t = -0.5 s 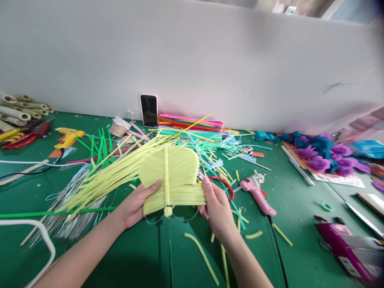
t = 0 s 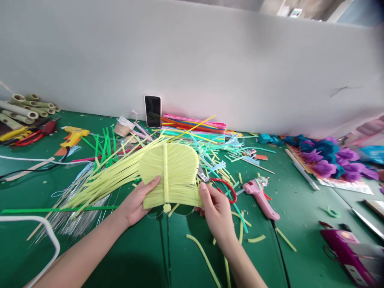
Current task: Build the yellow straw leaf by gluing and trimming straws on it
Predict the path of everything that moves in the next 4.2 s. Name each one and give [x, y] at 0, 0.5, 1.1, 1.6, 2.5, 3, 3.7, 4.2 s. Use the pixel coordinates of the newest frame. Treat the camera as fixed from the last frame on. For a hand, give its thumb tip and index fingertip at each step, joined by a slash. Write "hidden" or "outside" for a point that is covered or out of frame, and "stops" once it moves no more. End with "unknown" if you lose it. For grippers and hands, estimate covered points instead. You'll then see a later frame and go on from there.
yellow straw leaf: [169, 176] [170, 178] [177, 175] [174, 179] [176, 186] [184, 204] [179, 207] [175, 206]
left hand: [162, 178]/[167, 174] [160, 178]/[166, 176] [165, 185]/[169, 177] [168, 189]/[170, 176] [173, 197]/[183, 211] [161, 186]/[169, 206] [166, 182]/[179, 185] [162, 180]/[172, 184]
right hand: [200, 184]/[198, 200] [194, 197]/[190, 193] [197, 187]/[190, 187] [191, 191]/[184, 191] [187, 189]/[185, 181] [203, 171]/[206, 179] [203, 190]/[200, 187] [225, 177]/[221, 177]

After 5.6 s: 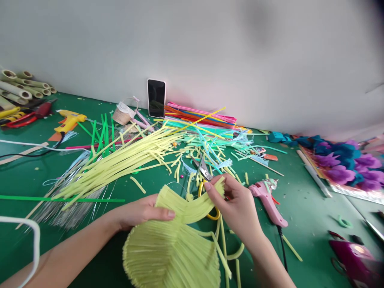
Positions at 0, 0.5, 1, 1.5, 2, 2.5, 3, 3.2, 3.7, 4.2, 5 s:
yellow straw leaf: [174, 246] [176, 234] [178, 204] [181, 225] [180, 209] [181, 206] [186, 208] [186, 211] [193, 216] [185, 216] [191, 241]
left hand: [176, 217]/[188, 206] [173, 200]/[181, 193] [164, 183]/[175, 182] [166, 189]/[174, 185] [165, 184]/[175, 170] [166, 187]/[176, 173] [171, 193]/[183, 186] [172, 194]/[181, 186] [170, 223]/[184, 197] [169, 186]/[173, 184] [177, 199]/[178, 205]
right hand: [205, 184]/[211, 190] [206, 173]/[207, 179] [227, 173]/[210, 170] [236, 181]/[234, 173] [209, 190]/[200, 177] [199, 186]/[189, 174] [209, 182]/[188, 182] [210, 182]/[184, 182] [212, 176]/[190, 178] [186, 164]/[175, 158] [189, 186]/[175, 196]

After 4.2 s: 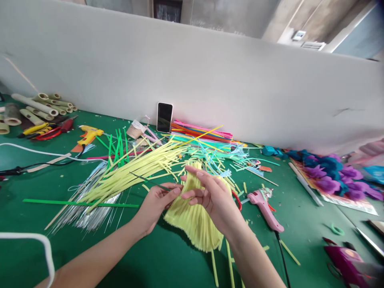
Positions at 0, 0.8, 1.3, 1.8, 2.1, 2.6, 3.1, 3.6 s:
yellow straw leaf: [196, 214] [201, 235] [200, 249] [193, 247] [199, 252] [198, 248] [188, 236] [185, 239]
left hand: [181, 190]/[183, 190] [188, 202]/[188, 207] [190, 206]/[191, 209] [188, 200]/[189, 205] [187, 202]/[187, 206] [187, 205]/[187, 210] [175, 191]/[170, 171] [191, 232]/[195, 202]
right hand: [196, 171]/[186, 167] [198, 189]/[187, 198] [200, 202]/[192, 213] [200, 214]/[195, 198] [228, 187]/[216, 188] [199, 191]/[186, 189] [196, 183]/[186, 182] [207, 193]/[203, 190]

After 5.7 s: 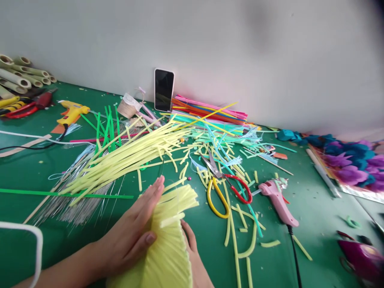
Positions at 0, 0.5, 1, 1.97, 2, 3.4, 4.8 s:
yellow straw leaf: [163, 244] [169, 242] [169, 237] stops
left hand: [155, 235]/[162, 189] [166, 235]/[181, 208] [171, 244]/[185, 211] [180, 258]/[184, 204] [180, 259]/[184, 204] [177, 241]/[185, 207] [176, 243]/[187, 207]

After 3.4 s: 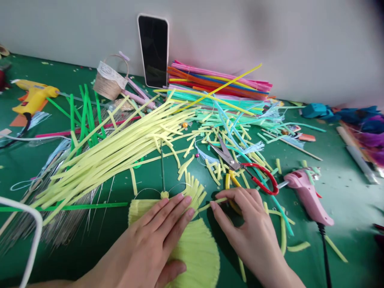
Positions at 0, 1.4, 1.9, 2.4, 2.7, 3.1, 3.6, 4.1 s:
pink glue gun: [307, 194] [307, 194] [320, 190] [289, 214] [265, 232] [261, 227] [258, 227] hidden
right hand: [216, 202]/[218, 200] [305, 202]/[313, 189] [311, 193]/[315, 197] unknown

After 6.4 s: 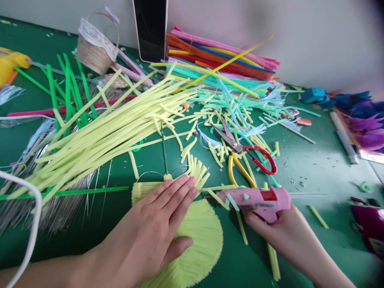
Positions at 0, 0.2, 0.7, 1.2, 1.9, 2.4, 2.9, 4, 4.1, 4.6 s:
pink glue gun: [258, 202] [258, 202] [257, 201] [257, 201] [258, 202] [291, 198] [320, 194] [346, 207] stops
right hand: [246, 211]/[241, 209] [246, 211]/[243, 211] [246, 211]/[247, 218] [244, 209]/[241, 210] [245, 210]/[240, 209] unknown

